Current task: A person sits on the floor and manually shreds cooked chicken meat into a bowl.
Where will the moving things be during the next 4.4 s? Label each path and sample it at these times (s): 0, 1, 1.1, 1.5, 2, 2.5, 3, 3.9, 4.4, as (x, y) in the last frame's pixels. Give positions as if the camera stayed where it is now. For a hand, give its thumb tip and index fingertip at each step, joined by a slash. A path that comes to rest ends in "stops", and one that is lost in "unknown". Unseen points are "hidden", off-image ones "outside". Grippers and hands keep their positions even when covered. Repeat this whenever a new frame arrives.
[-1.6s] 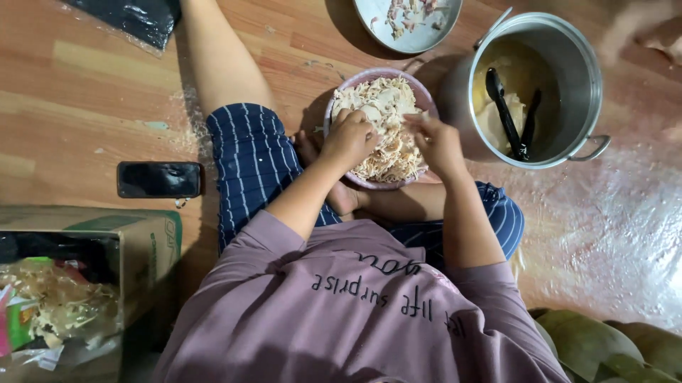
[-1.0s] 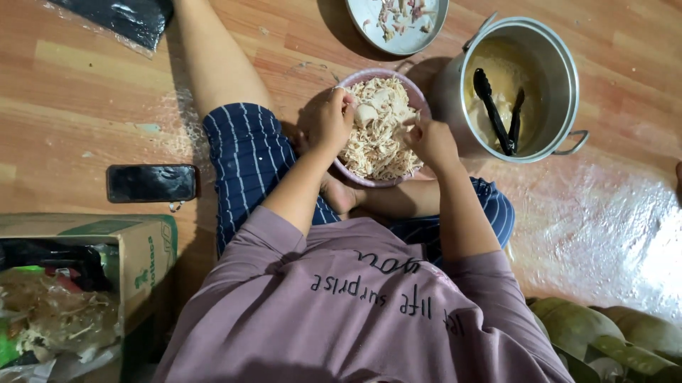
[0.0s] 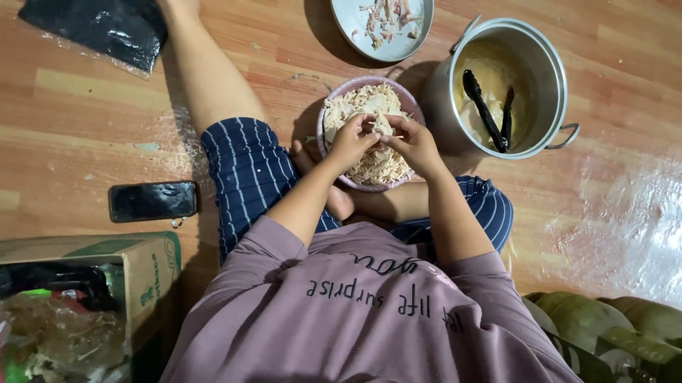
left hand: (378, 138)/(374, 117) (380, 132)/(379, 114) (379, 133)/(377, 119) (380, 138)/(381, 127) (385, 136)/(379, 135) (385, 140)/(381, 122) (383, 132)/(374, 127) (386, 133)/(378, 127) (392, 136)/(384, 127)
right hand: (381, 141)/(384, 119) (393, 132)/(397, 120) (385, 137)/(392, 124) (398, 132)/(394, 128) (401, 131)/(405, 129) (391, 142)/(391, 126) (384, 137)/(388, 135) (388, 136)/(390, 133) (396, 135)/(398, 134)

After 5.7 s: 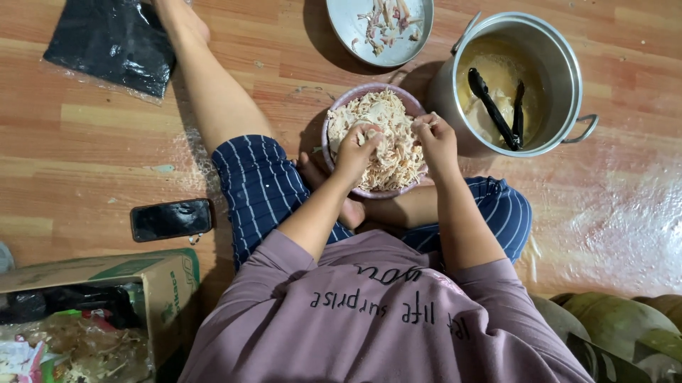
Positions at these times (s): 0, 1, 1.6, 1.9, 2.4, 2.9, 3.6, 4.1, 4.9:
small piece of cooked chicken: (372, 135) (377, 140) (381, 143) (372, 143) (374, 140) (379, 141) (376, 146) (386, 142) (377, 142)
right hand: (417, 125)/(415, 124) (404, 134)/(395, 122) (386, 148)/(388, 142) (404, 136)/(402, 135) (397, 140)/(393, 127) (387, 146)/(392, 140) (393, 141)/(397, 139) (402, 138)/(398, 139) (386, 149)/(389, 147)

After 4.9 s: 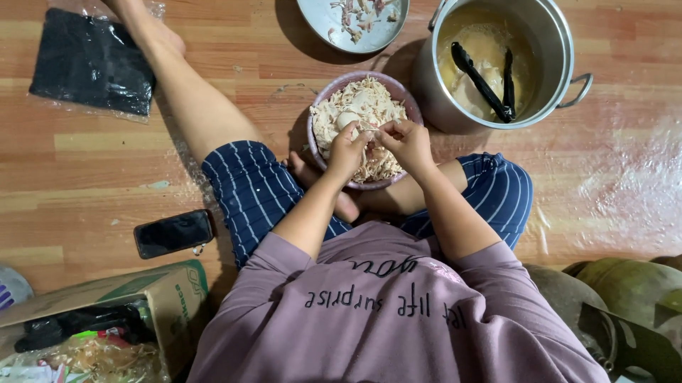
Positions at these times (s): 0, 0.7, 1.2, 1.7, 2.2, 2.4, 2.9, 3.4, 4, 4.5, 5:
small piece of cooked chicken: (368, 133) (364, 134) (349, 127) (369, 137) (369, 135) (369, 138) (371, 133) (366, 134) (364, 134) (368, 138) (372, 137)
left hand: (371, 137)/(369, 127) (373, 136)/(367, 128) (364, 126)/(357, 123) (378, 142)/(371, 136) (377, 139)/(369, 134) (375, 137)/(369, 130) (371, 136)/(369, 131) (372, 134)/(365, 128) (369, 133)/(366, 132) (375, 144)/(372, 131) (373, 138)/(373, 138)
right hand: (378, 138)/(381, 136) (398, 126)/(393, 125) (398, 124)/(398, 116) (381, 140)/(385, 140) (381, 140)/(383, 139) (381, 140)/(383, 141) (383, 138)/(380, 132) (394, 130)/(392, 125) (391, 131)/(385, 119) (386, 135)/(382, 131) (377, 141)/(381, 136)

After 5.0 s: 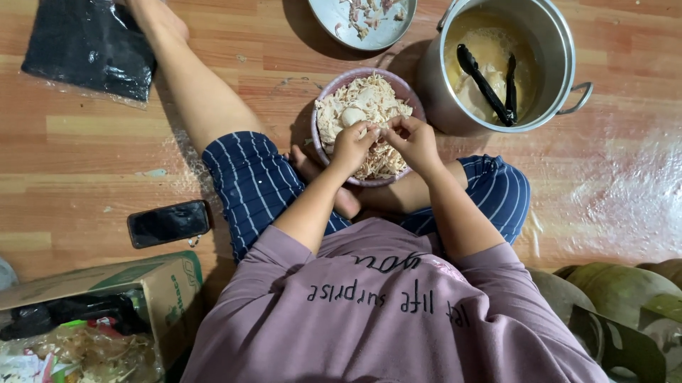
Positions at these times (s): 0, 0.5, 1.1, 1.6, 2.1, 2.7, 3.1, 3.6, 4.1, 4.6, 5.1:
left hand: (377, 133)/(377, 133) (356, 111)/(359, 119) (379, 137)/(377, 133) (380, 140)/(379, 134) (382, 138)/(384, 134) (372, 127)/(371, 127) (375, 132)/(370, 122) (380, 138)/(378, 126) (380, 135)/(379, 128) (376, 133)/(376, 131) (377, 131)/(374, 125)
right hand: (382, 136)/(386, 131) (378, 132)/(387, 119) (381, 134)/(386, 123) (406, 112)/(401, 109) (392, 131)/(397, 122) (381, 128)/(386, 126) (382, 133)/(383, 119) (397, 123)/(398, 122) (410, 121)/(407, 122) (399, 122)/(394, 129) (390, 135)/(387, 134)

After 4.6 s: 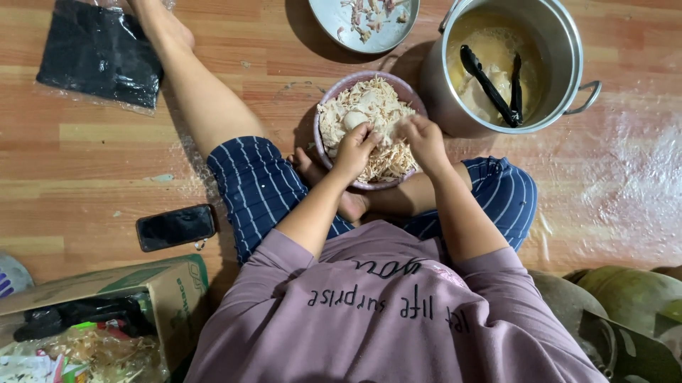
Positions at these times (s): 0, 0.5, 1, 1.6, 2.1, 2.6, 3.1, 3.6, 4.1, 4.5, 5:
left hand: (378, 135)/(378, 133) (379, 132)/(376, 127) (376, 132)/(374, 125) (377, 134)/(375, 126) (375, 131)/(374, 127) (372, 126)/(369, 122) (380, 132)/(372, 127) (370, 126)/(365, 124) (378, 137)/(369, 131) (380, 137)/(373, 129) (390, 141)/(379, 132)
right hand: (401, 124)/(396, 131) (392, 137)/(389, 135) (394, 134)/(387, 116) (382, 139)/(382, 132) (386, 127)/(386, 123) (392, 137)/(383, 116) (377, 139)/(382, 136) (378, 135)/(378, 131) (384, 136)/(388, 131) (388, 133)/(389, 128) (396, 121)/(393, 115)

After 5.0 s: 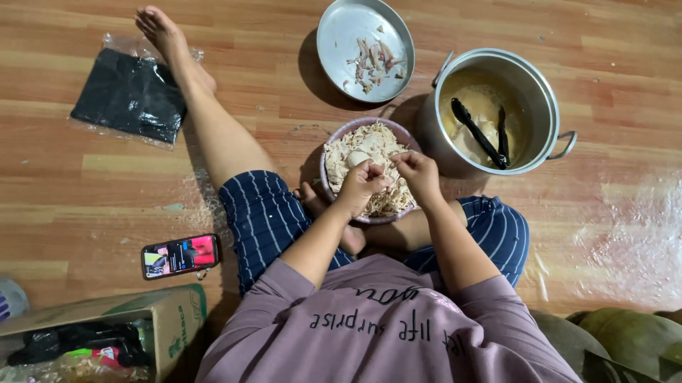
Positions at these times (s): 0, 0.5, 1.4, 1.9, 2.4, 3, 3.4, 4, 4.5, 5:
large chunk of white chicken meat: hidden hidden hidden (397, 174) (404, 157) (392, 166) (396, 180) (398, 171) (396, 174) (401, 171)
left hand: (391, 182)/(381, 174) (378, 188)/(380, 183) (361, 176)/(356, 175) (371, 200)/(374, 189) (384, 172)/(377, 159) (382, 177)/(369, 154) (391, 172)/(372, 158) (398, 190)/(391, 167) (388, 188)/(386, 168) (398, 181)/(398, 160)
right hand: (396, 165)/(393, 159) (409, 41)/(409, 20) (394, 187)/(404, 164) (402, 192)/(403, 163) (404, 173)/(412, 145) (407, 180)/(410, 158) (391, 195)/(405, 182) (402, 181)/(407, 156) (412, 173)/(420, 155) (400, 182)/(402, 168)

